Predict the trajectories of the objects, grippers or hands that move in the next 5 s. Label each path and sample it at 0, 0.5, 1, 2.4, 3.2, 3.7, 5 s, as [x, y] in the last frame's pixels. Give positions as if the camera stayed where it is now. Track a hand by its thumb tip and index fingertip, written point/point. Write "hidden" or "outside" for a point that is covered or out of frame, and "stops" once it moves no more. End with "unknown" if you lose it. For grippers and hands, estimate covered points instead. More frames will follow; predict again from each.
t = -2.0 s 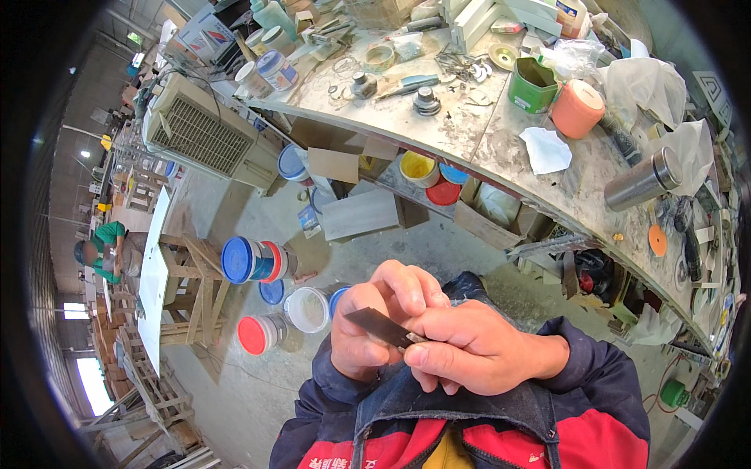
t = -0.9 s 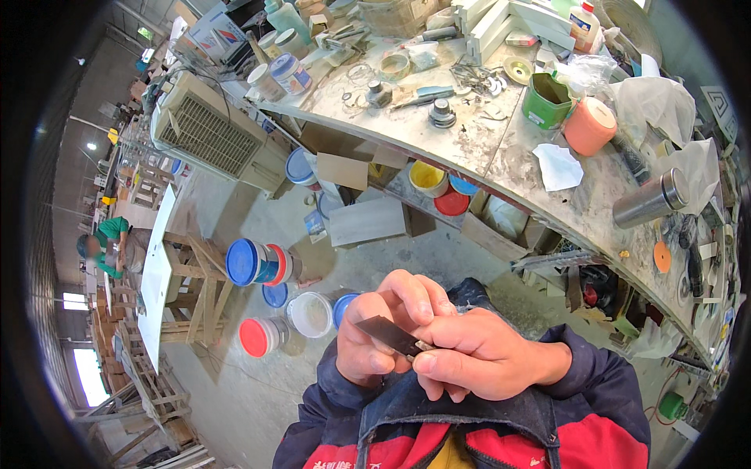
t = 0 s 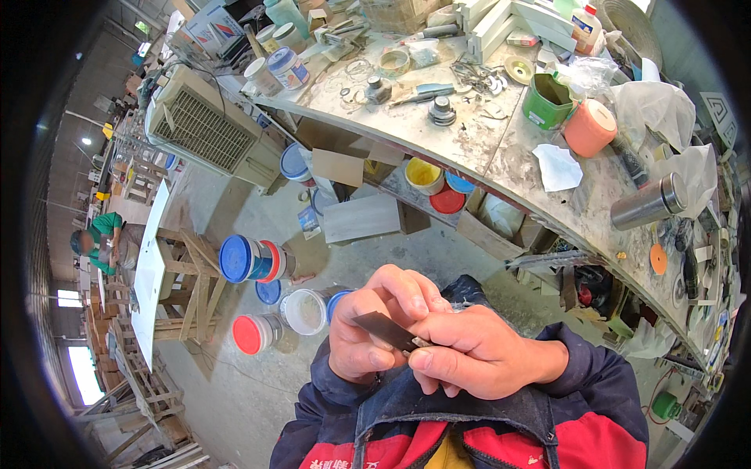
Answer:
utility knife with black blade: [417, 344] [412, 338] [398, 342] [394, 331] [438, 301] [441, 317] [440, 335]
left hand: [387, 362]/[389, 349] [385, 358]/[385, 345] [374, 362]/[376, 348] [357, 355]/[363, 339] [313, 346]/[304, 325] [318, 362]/[308, 340] [297, 389]/[297, 371]
right hand: [418, 360]/[402, 358] [412, 356]/[397, 355] [403, 354]/[389, 364] [393, 349]/[398, 360] [433, 305]/[410, 314] [438, 319]/[414, 324] [431, 355]/[409, 335]

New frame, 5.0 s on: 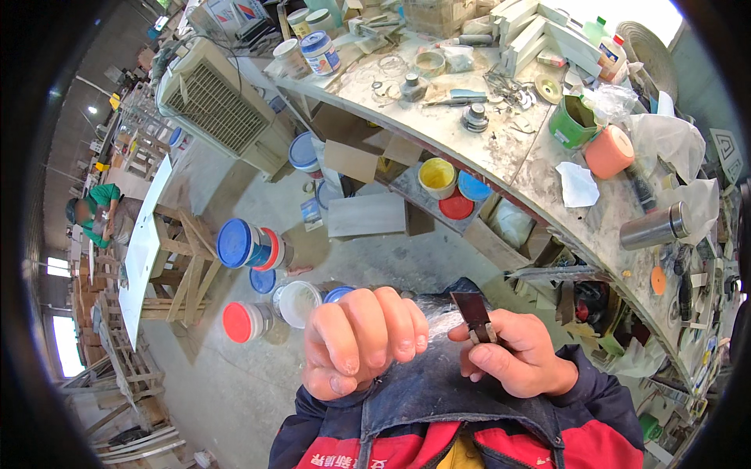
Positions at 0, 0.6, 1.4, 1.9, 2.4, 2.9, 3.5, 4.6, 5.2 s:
utility knife with black blade: [482, 333] [528, 305] [503, 330] [500, 333] [507, 333] [506, 332] [505, 337] [543, 306] [545, 334]
left hand: [347, 389]/[347, 369] [449, 356]/[452, 350] [425, 357]/[422, 341] [420, 360]/[419, 341] [426, 360]/[424, 344] [427, 357]/[424, 343] [423, 364]/[433, 353] [435, 353]/[461, 341] [464, 320]/[500, 315]
right hand: [474, 353]/[450, 333] [531, 321]/[503, 266] [512, 345]/[475, 282] [515, 352]/[468, 292] [519, 347]/[474, 287] [518, 344]/[474, 288] [515, 347]/[465, 293] [546, 323]/[512, 253] [533, 343]/[527, 295]

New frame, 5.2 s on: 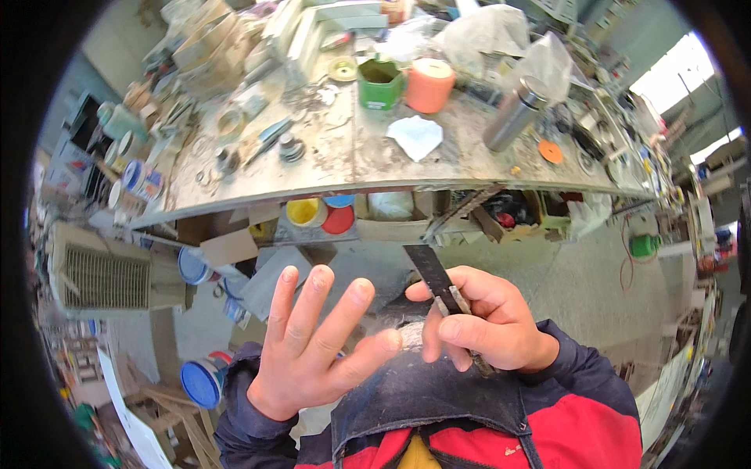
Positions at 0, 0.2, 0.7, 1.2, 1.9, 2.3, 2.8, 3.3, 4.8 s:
utility knife with black blade: [453, 307] [508, 305] [584, 285] [616, 286] [625, 245] [631, 239] [644, 229] [651, 206] [650, 198]
left hand: [378, 342]/[397, 325] [394, 328]/[409, 314] [563, 268]/[567, 262] [625, 220]/[624, 240] [602, 129]/[614, 155] [609, 127]/[619, 151] [625, 129]/[629, 160] [639, 224]/[629, 203] [633, 223]/[627, 202]
right hand: [446, 324]/[412, 287] [501, 310]/[478, 281] [584, 291]/[564, 277] [618, 291]/[603, 279] [624, 247]/[612, 237] [630, 241]/[618, 231] [641, 228]/[632, 214] [653, 209]/[639, 188] [653, 200]/[637, 182]

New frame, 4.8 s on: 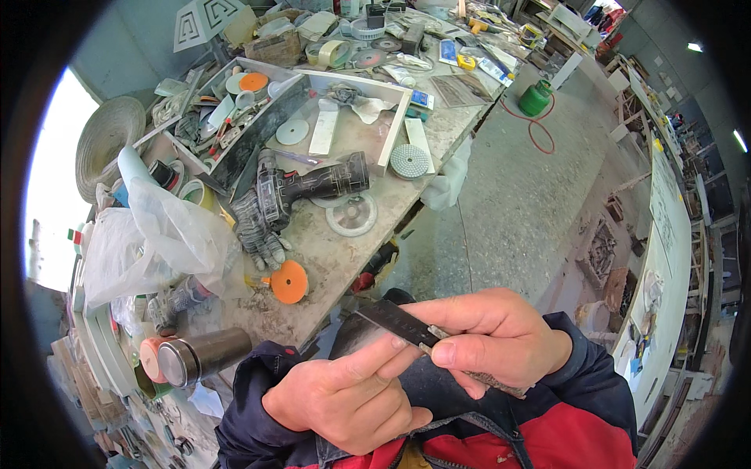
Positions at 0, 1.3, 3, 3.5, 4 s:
utility knife with black blade: [437, 341] [446, 337] [462, 322] [463, 325] [485, 301]
left hand: [421, 403]/[384, 390] [427, 419]/[391, 398] [457, 415]/[414, 399] [454, 424]/[413, 405] [457, 398]/[418, 394]
right hand: [442, 351]/[389, 320] [452, 342]/[386, 310] [467, 329]/[408, 290] [471, 336]/[408, 292] [490, 301]/[441, 264]

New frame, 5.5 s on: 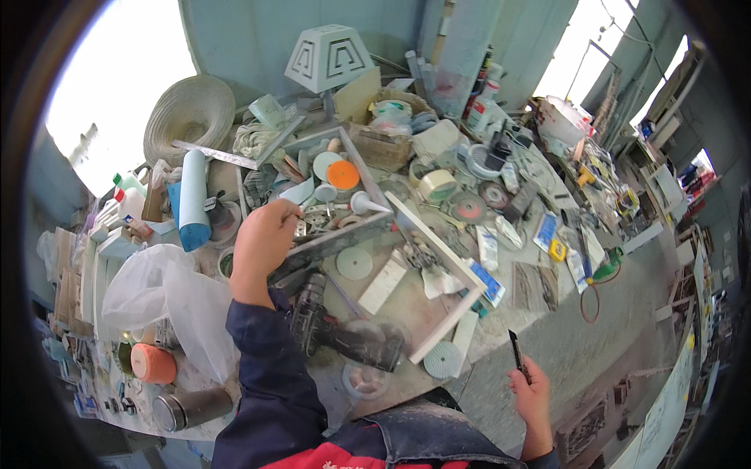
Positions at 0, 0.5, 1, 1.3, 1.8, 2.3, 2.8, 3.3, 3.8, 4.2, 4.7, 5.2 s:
utility knife with black blade: [519, 361] [525, 293] [508, 286] stops
black marker pen: hidden [320, 241] [300, 223] [391, 279] [483, 345] [516, 374] [416, 397] [354, 384] [382, 320] [487, 306] [534, 338] [557, 367]
black marker cap: hidden hidden hidden hidden [455, 347] [493, 387] hidden hidden hidden hidden hidden hidden
crumpled white tissue: [441, 283] [441, 283] [441, 283] [441, 283] [441, 283] [441, 283] [441, 283] [435, 264] [484, 259] [485, 323] [515, 353] [549, 358]
left hand: [292, 221]/[294, 212] [300, 244]/[301, 235] [282, 238]/[280, 224] [371, 294]/[371, 277] [449, 360]/[455, 324] [504, 395]/[496, 384] [407, 429]/[410, 428] [345, 417]/[350, 417] [361, 359]/[370, 360] [461, 346]/[467, 346] [515, 370]/[510, 365] [538, 385]/[532, 400]
right hand: [515, 374]/[516, 356] [524, 316]/[528, 298] [522, 316]/[532, 292] [493, 340]/[493, 317] [512, 348]/[505, 335] [542, 366]/[533, 351] [516, 332]/[510, 320] [442, 268]/[447, 265] [503, 266]/[496, 257] [497, 327]/[486, 321] [518, 337]/[502, 343] [565, 337]/[561, 347]

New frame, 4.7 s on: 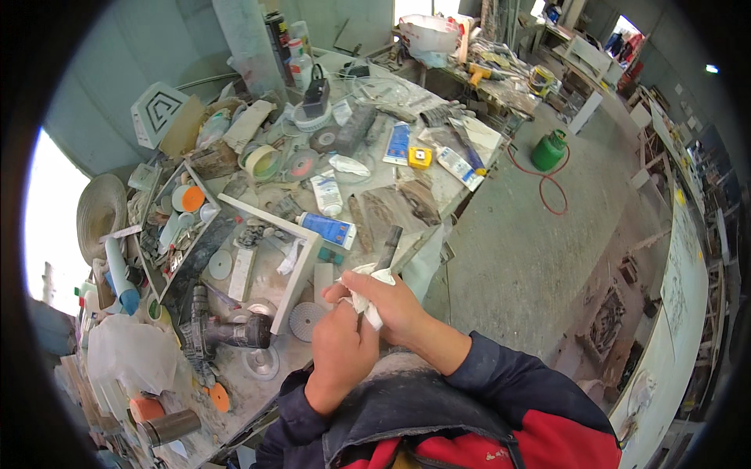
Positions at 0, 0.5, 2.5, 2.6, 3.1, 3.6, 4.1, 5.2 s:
black marker pen: [378, 270] [419, 298] [322, 348] [202, 342] [270, 328] [338, 299] [479, 256] [461, 349]
black marker cap: hidden hidden hidden [164, 351] [240, 318] [314, 325] [313, 315] [334, 325]
crumpled white tissue: [368, 293] [413, 287] [371, 348] [384, 327] [312, 228] [329, 228] stops
left hand: [368, 314]/[361, 310] [398, 326]/[406, 345] [268, 329]/[268, 342] [160, 330]/[179, 359] [254, 307]/[259, 332] [327, 329]/[315, 331] [296, 318]/[328, 329] [321, 318]/[346, 337]
right hand: [346, 277]/[334, 289] [410, 256]/[406, 271] [359, 366]/[368, 358] [364, 344]/[378, 340] [303, 312]/[290, 275] [332, 295]/[340, 293] [486, 251]/[486, 246] [457, 364]/[455, 350]

